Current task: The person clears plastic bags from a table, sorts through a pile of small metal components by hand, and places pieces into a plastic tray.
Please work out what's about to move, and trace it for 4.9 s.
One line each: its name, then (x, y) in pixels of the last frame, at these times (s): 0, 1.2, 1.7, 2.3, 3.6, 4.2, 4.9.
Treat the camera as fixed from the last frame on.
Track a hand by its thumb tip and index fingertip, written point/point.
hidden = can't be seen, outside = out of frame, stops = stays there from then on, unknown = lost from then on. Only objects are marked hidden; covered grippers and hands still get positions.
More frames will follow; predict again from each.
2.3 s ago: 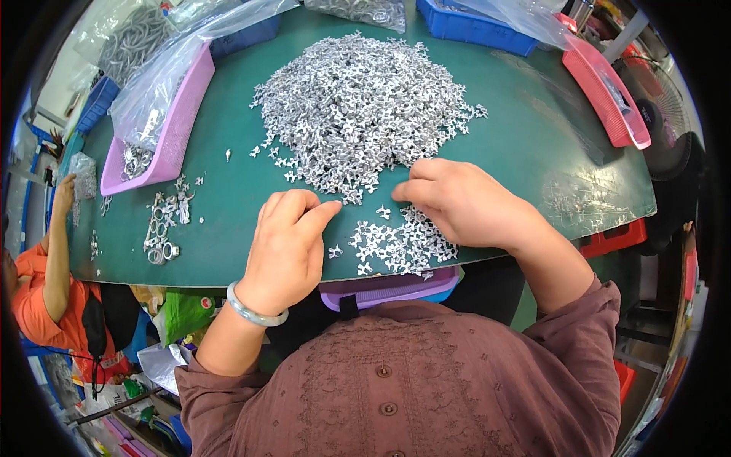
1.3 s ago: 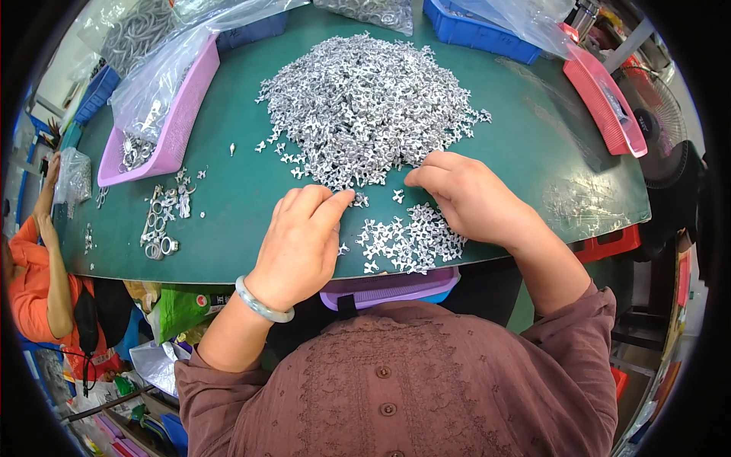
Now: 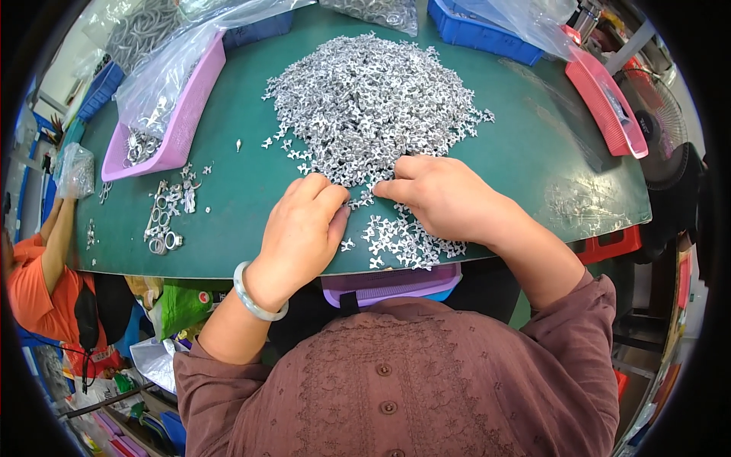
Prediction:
small bunch of silver metal pieces: (409, 240) (409, 240) (409, 240) (409, 240) (408, 246) (410, 255) (389, 248)
left hand: (342, 208)/(344, 199) (332, 216)/(333, 207) (327, 222)/(333, 203) (325, 220)/(334, 203) (410, 276)/(409, 205) (401, 273)/(416, 225) (374, 307)/(382, 280)
right hand: (414, 204)/(387, 196) (394, 199)/(394, 192) (403, 194)/(401, 191) (412, 211)/(396, 203) (420, 255)/(416, 213) (424, 270)/(414, 238) (422, 267)/(409, 238)

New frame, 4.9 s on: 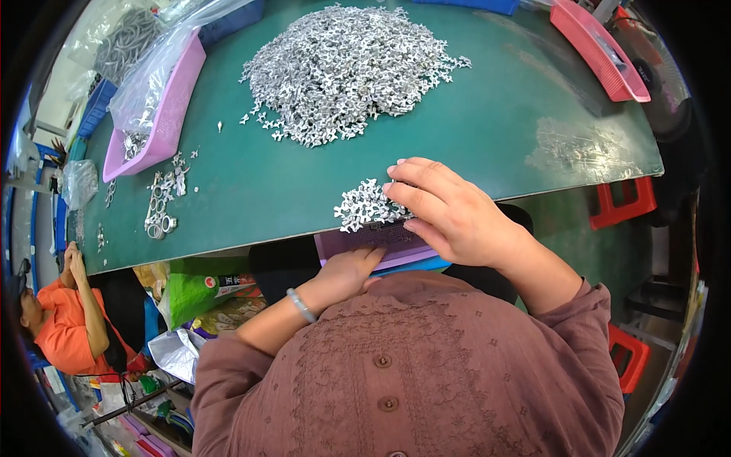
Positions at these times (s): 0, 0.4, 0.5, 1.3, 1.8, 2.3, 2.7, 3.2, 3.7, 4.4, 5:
small bunch of silver metal pieces: hidden hidden hidden hidden hidden (351, 141) (361, 150) (331, 160) (314, 173) (321, 180) (309, 197)
left hand: (377, 276)/(382, 247) (365, 291)/(382, 272) (362, 289)/(377, 264) (380, 254)/(378, 200) (369, 255)/(383, 230) (353, 179)/(348, 134) (340, 182)/(345, 152) (309, 200)/(308, 174) (306, 214)/(305, 192) (327, 206)/(322, 180) (308, 220)/(303, 192)
right hand: (411, 223)/(389, 190) (412, 229)/(383, 191) (410, 231)/(385, 195) (402, 249)/(381, 208) (416, 211)/(398, 195) (406, 158)/(386, 138) (405, 162)/(379, 133) (408, 190)/(391, 167) (372, 193)/(356, 167) (391, 172)/(372, 162) (373, 175)/(346, 168)

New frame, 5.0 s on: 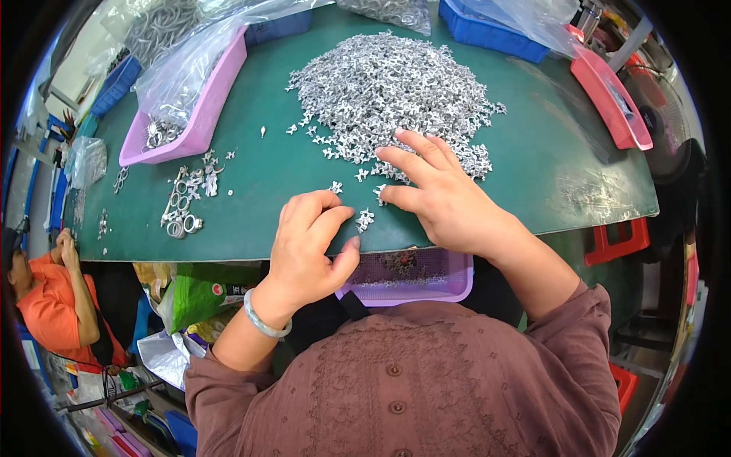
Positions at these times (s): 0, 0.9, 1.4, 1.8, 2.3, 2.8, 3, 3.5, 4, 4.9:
small bunch of silver metal pieces: (367, 215) (367, 215) (368, 225) (372, 223) (381, 222) stops
left hand: (346, 240)/(347, 213) (348, 241)/(352, 228) (350, 242)/(351, 230) (348, 241)/(351, 228) (345, 246)/(360, 231) (354, 249)/(366, 229) (356, 249)/(367, 228) (308, 214)/(315, 184) (327, 215)/(327, 202) (323, 224)/(341, 189)
right hand: (413, 203)/(388, 194) (415, 218)/(393, 211) (410, 224)/(386, 221) (411, 230)/(385, 227) (424, 200)/(400, 186) (421, 215)/(398, 206) (423, 217)/(403, 210) (419, 208)/(392, 195) (400, 188)/(373, 182) (451, 195)/(424, 182)

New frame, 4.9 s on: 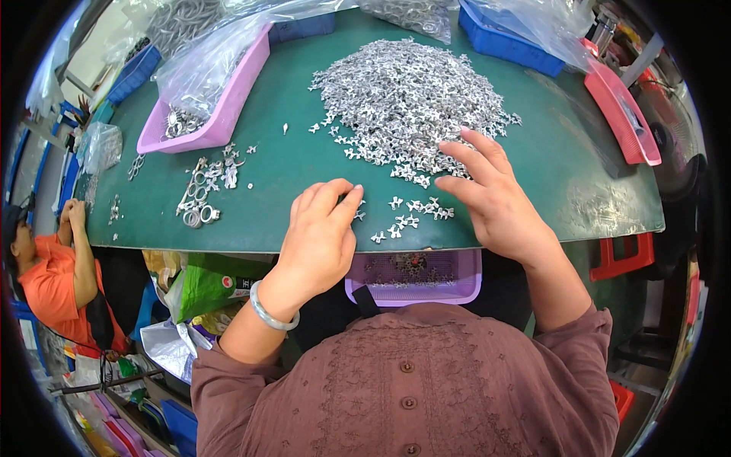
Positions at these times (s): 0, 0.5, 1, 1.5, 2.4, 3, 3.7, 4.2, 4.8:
small bunch of silver metal pieces: (407, 217) (426, 216) (411, 223) stops
left hand: (340, 222)/(359, 190) (389, 240)/(416, 215) (377, 206)/(395, 190) (372, 193)/(391, 171) (368, 196)/(391, 179) (358, 201)/(377, 189) (350, 211)/(378, 198) (359, 198)/(384, 183) (375, 203)/(407, 197)
right hand: (465, 200)/(440, 187) (449, 196)/(430, 182) (442, 197)/(442, 190) (443, 208)/(443, 201) (438, 193)/(416, 185) (442, 191)/(423, 186) (443, 197)/(411, 191) (444, 191)/(415, 180) (462, 190)/(441, 182)

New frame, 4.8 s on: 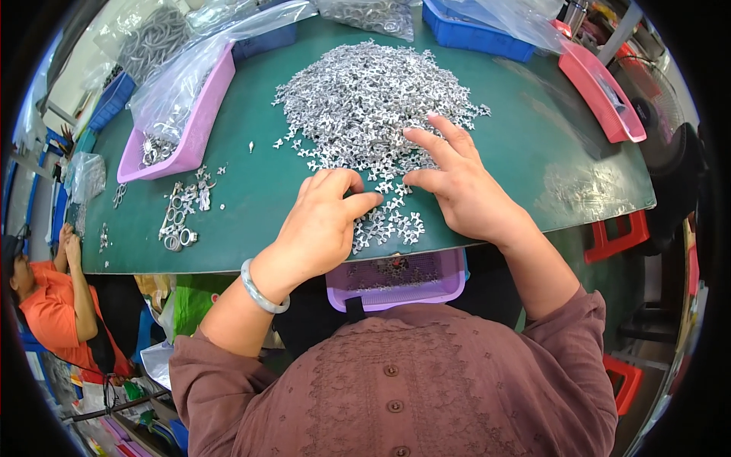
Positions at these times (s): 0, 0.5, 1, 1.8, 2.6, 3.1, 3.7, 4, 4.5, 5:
left hand: (344, 211)/(376, 202) (374, 196)/(368, 184) (374, 195)/(371, 186) (366, 197)/(371, 190) (355, 203)/(381, 185) (348, 209)/(376, 192) (338, 207)/(365, 195) (342, 194)/(365, 179) (336, 208)/(364, 191) (333, 216)/(361, 204)
right hand: (432, 189)/(410, 183) (438, 192)/(422, 185) (438, 205)/(423, 200) (426, 194)/(399, 186) (429, 188)/(407, 180) (423, 188)/(400, 181) (425, 194)/(402, 190) (422, 183)/(396, 173) (411, 190)/(386, 184) (417, 198)/(389, 192)

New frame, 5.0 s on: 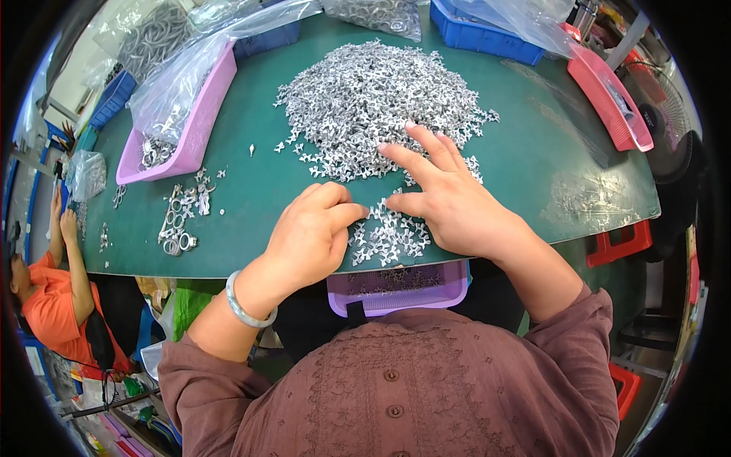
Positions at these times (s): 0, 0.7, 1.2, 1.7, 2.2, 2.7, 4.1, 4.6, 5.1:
purple mesh plastic tray: (397, 287) (397, 287) (397, 287) (397, 287) (397, 287) (396, 261) (300, 306) (286, 311) (290, 313)
blue plastic bin: hidden (470, 280) (470, 280) (470, 280) (470, 280) (470, 280) (470, 280) (465, 282) (568, 272)
left hand: (335, 223)/(364, 211) (362, 227)/(394, 206) (368, 209)/(400, 190) (368, 205)/(401, 190) (340, 215)/(370, 196) (338, 278)/(319, 257) (277, 304)/(279, 282) (268, 328)/(271, 312) (272, 327)/(275, 318)
right hand: (422, 206)/(393, 199) (445, 203)/(414, 189) (446, 197)/(421, 184) (455, 202)/(440, 196) (516, 213)/(515, 205) (510, 282)/(509, 273) (460, 321)/(463, 322) (441, 262)/(449, 250) (575, 285)/(580, 279)

